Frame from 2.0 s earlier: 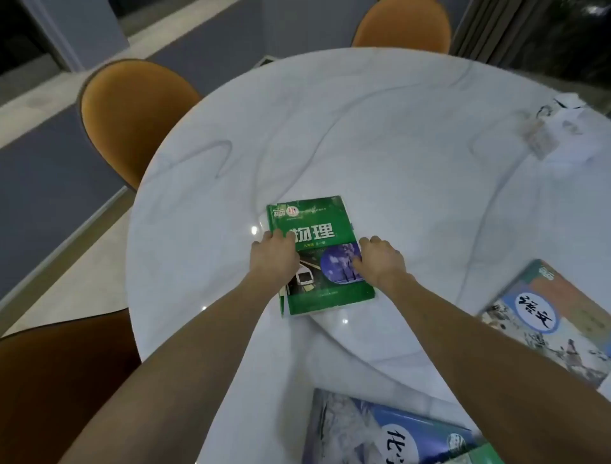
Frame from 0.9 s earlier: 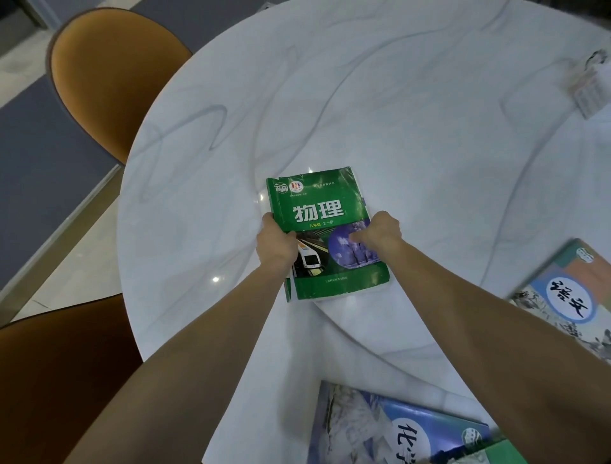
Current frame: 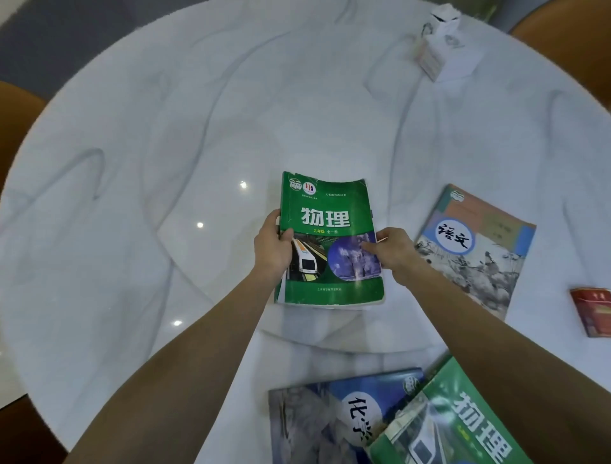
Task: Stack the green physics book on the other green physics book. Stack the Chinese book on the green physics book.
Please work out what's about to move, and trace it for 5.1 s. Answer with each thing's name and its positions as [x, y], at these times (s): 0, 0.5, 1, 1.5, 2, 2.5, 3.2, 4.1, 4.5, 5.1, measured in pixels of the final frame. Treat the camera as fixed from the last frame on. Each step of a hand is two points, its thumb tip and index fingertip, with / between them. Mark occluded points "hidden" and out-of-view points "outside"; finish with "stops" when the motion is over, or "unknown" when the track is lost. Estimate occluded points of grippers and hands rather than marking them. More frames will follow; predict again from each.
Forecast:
dark green physics book: [328, 240] [336, 248] [334, 251] [334, 251] [334, 251] [334, 251] [334, 251] [334, 251] hidden hidden
Chinese textbook with illustrated cover: [473, 253] [473, 253] [473, 253] [473, 253] [473, 253] [482, 264] [426, 231] [337, 248] stops
left hand: [286, 230]/[285, 211] [298, 242]/[293, 223] [292, 239]/[286, 236] [388, 231]/[383, 224] [433, 246]/[428, 229] [438, 241]/[433, 238] [379, 217]/[373, 208] [290, 241]/[290, 237] [288, 248]/[286, 246] [287, 252]/[282, 251]
right hand: [362, 245]/[370, 244] [372, 254]/[379, 254] [392, 253]/[392, 254] [477, 250]/[475, 248] [511, 274]/[526, 276] [526, 294]/[531, 287] [474, 250]/[472, 241] [385, 258]/[382, 257] [384, 263]/[384, 269] [381, 262]/[383, 276]

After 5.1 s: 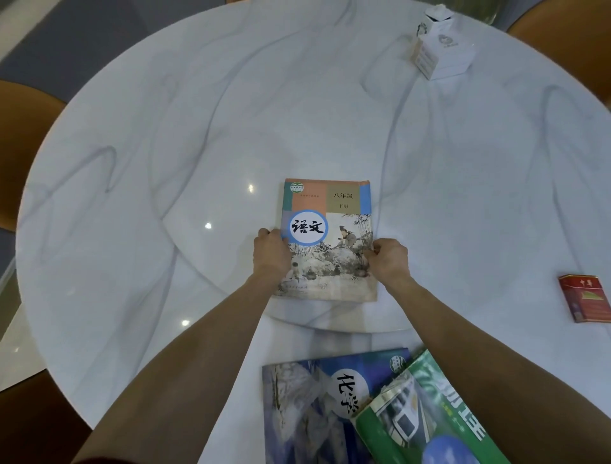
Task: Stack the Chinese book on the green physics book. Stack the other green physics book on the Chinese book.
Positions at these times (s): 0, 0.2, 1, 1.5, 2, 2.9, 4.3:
light green physics book: [430, 426] [430, 426] [430, 426] [430, 426] [430, 411] [443, 402] [336, 240]
left hand: [281, 238]/[277, 238] [284, 238]/[276, 236] [385, 316]/[386, 303] [427, 389]/[422, 365] [414, 380]/[414, 358] [420, 372]/[425, 348] [292, 235]/[289, 224]
right hand: [370, 248]/[372, 261] [374, 253]/[378, 258] [455, 359]/[460, 347] [496, 457]/[500, 452] outside outside/[503, 463] [377, 239]/[377, 239]

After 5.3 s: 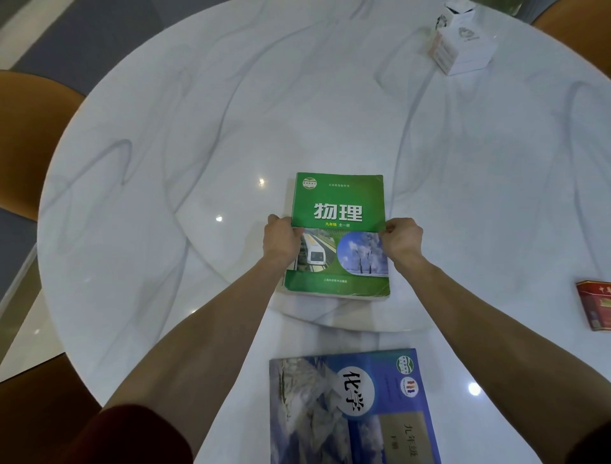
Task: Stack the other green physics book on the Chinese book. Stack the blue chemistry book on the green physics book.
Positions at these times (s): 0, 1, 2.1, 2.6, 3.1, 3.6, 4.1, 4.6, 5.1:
blue chemistry book: [351, 413] [351, 413] [351, 413] [351, 439] [347, 432] [345, 433] [362, 424] [377, 413] [379, 364]
left hand: [296, 226]/[291, 228] [303, 235]/[298, 229] [366, 350]/[360, 329] [355, 384]/[348, 351] [350, 376]/[342, 349] [346, 365]/[358, 359] [357, 375]/[367, 365] [352, 347]/[362, 343] [326, 311]/[331, 308]
right hand: [393, 235]/[383, 239] [392, 248]/[393, 251] [420, 387]/[418, 375] [400, 462]/[409, 463] outside outside outside [419, 455]/[432, 455] [446, 368]/[452, 359]

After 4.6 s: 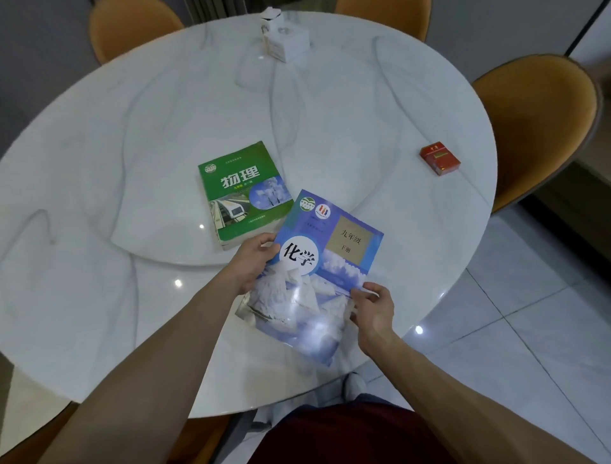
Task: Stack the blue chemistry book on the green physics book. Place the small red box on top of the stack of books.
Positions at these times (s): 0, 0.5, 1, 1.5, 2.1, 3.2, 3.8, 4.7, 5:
blue chemistry book: [312, 276] [294, 240] [252, 185] [242, 176] [247, 188] stops
left hand: [278, 245]/[285, 242] [245, 226]/[249, 224] [205, 188]/[208, 186] [203, 182]/[203, 182] [211, 193]/[210, 196] [207, 191]/[205, 198] [244, 168]/[241, 166] [401, 148]/[392, 142] [445, 163]/[431, 135]
right hand: [353, 290]/[362, 286] [336, 221]/[339, 215] [284, 160]/[287, 157] [268, 151]/[271, 150] [274, 165]/[276, 165] [274, 166]/[280, 167] [296, 158]/[301, 156] [438, 139]/[442, 142] [445, 144]/[452, 143]

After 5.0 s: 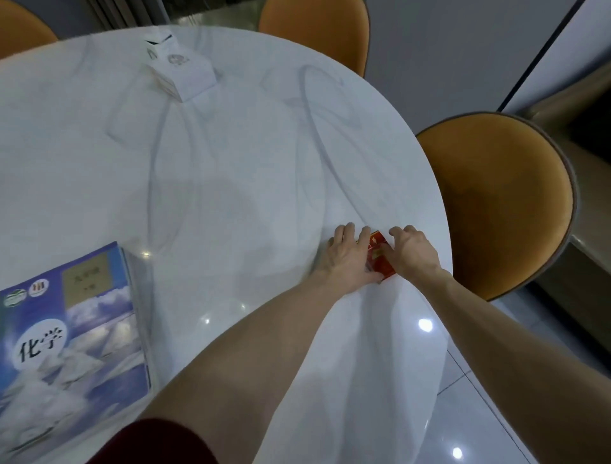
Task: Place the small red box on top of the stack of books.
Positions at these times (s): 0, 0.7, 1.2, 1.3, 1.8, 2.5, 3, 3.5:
small red box: [381, 255] [382, 253] [319, 249] [298, 256] [45, 358] outside outside outside
left hand: [383, 275]/[365, 228] [385, 272]/[374, 233] [329, 274]/[310, 211] [300, 286]/[282, 220] [56, 404]/[18, 324] outside outside outside
right hand: [384, 240]/[394, 234] [376, 236]/[379, 239] [316, 225]/[318, 232] [287, 233]/[291, 243] [19, 334]/[40, 341] outside outside outside

